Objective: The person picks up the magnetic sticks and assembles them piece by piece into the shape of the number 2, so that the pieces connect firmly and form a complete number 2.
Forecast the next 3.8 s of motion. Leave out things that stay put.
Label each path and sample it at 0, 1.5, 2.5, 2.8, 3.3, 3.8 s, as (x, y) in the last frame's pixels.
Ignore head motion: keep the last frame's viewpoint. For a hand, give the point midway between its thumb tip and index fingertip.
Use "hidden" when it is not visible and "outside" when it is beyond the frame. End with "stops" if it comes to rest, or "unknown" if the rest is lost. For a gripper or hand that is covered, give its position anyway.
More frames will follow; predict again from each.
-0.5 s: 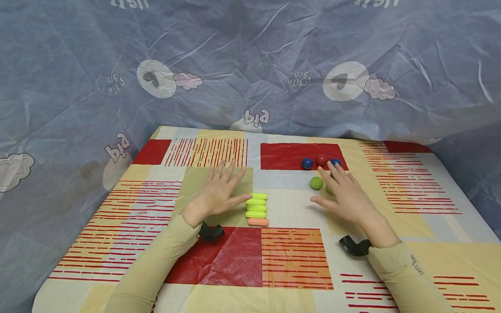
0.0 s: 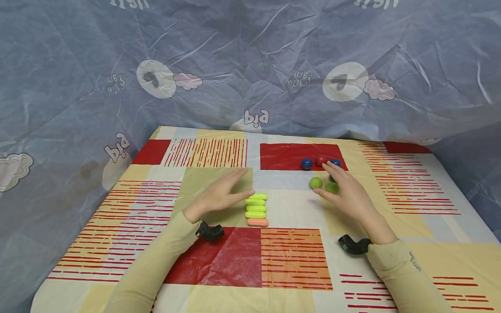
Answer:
neon yellow magnetic stick: (258, 197) (258, 196) (258, 196) (258, 196) (259, 195) (266, 190)
left hand: (256, 179) (258, 194) (259, 193) (260, 194) (261, 194) (269, 190)

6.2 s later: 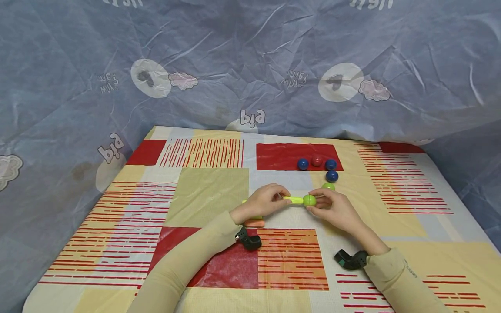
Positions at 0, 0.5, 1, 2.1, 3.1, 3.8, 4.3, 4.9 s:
left hand: (295, 201) (295, 203) (295, 203) (295, 202) (298, 185) (310, 158) (312, 164) (310, 165)

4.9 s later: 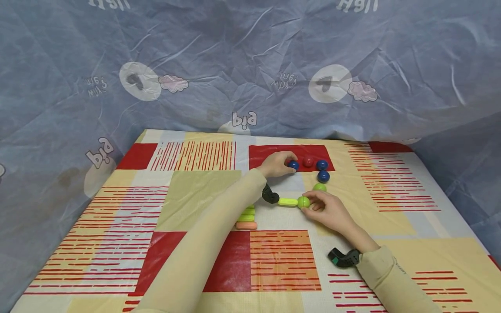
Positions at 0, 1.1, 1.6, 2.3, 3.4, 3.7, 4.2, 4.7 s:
blue magnetic ball: (294, 165) (274, 184) (272, 193) (274, 196) (273, 196) (274, 196) (271, 194) (270, 193)
left hand: (302, 166) (283, 184) (281, 195) (285, 198) (283, 198) (281, 197) (280, 196) (277, 193)
right hand: (308, 204) (310, 200) (311, 199) (310, 198) (310, 197) (310, 197) (309, 194) (276, 218)

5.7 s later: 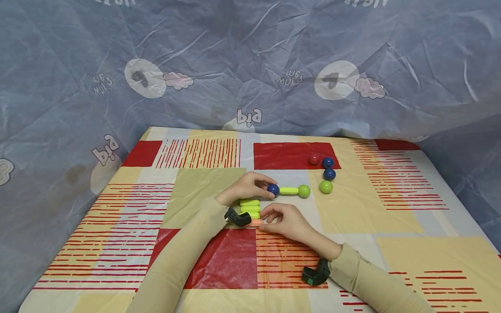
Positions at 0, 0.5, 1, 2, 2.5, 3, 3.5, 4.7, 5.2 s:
orange magnetic stick: (254, 223) (254, 223) (254, 223) (264, 222) (276, 215) (295, 209) (307, 205) stops
right hand: (265, 222) (265, 224) (265, 225) (275, 224) (286, 218) (305, 213) (317, 210) (317, 209) (316, 205)

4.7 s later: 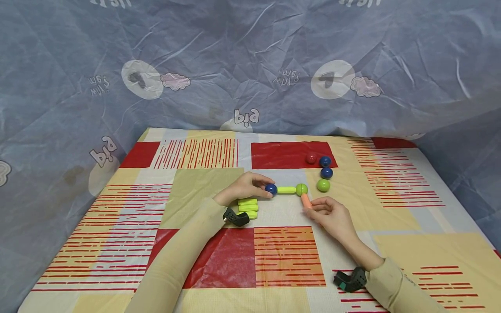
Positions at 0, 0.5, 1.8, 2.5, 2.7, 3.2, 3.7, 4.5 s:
left hand: (279, 190) (278, 190) (280, 190) (301, 185) (307, 186) (310, 189) stops
right hand: (314, 208) (313, 204) (314, 201) (315, 201) (314, 202) (314, 202) (327, 192) (336, 182)

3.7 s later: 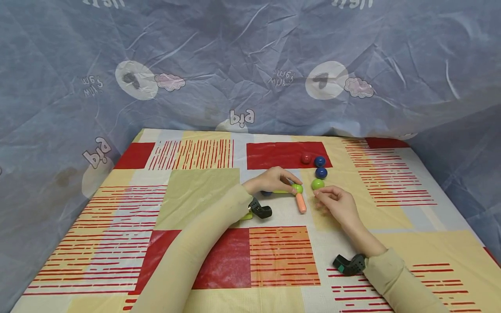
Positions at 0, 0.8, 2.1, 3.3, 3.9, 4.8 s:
green magnetic ball: (318, 185) (318, 185) (318, 187) (312, 207) (309, 214) (306, 217)
right hand: (321, 191) (331, 182) (323, 185) (317, 208) (315, 216) (311, 219)

